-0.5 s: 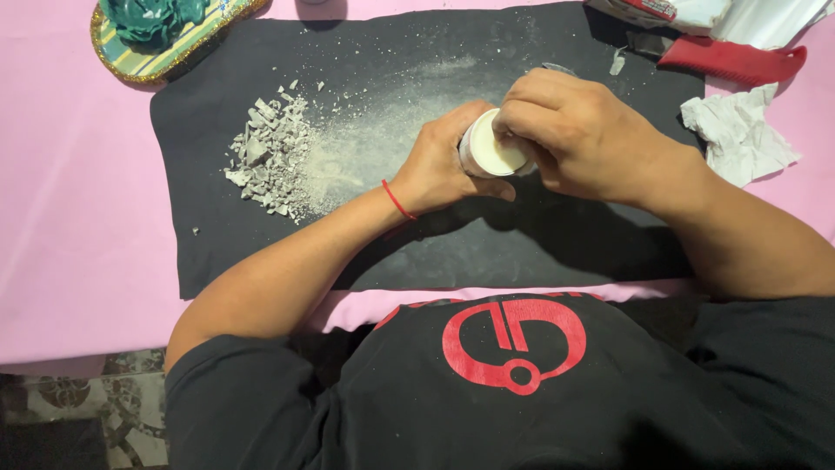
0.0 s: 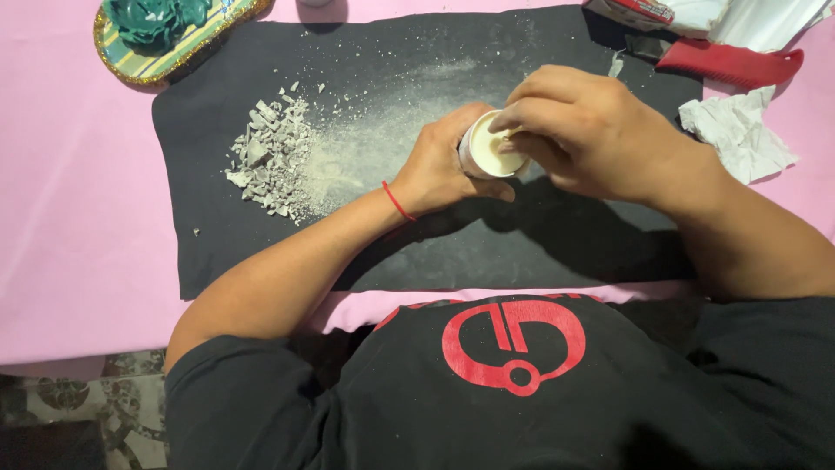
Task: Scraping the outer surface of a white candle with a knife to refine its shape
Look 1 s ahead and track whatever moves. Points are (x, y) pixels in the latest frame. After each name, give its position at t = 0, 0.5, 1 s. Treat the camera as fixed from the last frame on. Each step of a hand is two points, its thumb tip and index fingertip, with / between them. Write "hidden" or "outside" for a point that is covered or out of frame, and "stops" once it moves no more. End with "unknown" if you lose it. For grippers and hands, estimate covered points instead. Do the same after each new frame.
right hand: (513, 124)/(506, 122) (513, 129)/(503, 132) (531, 135)/(505, 135)

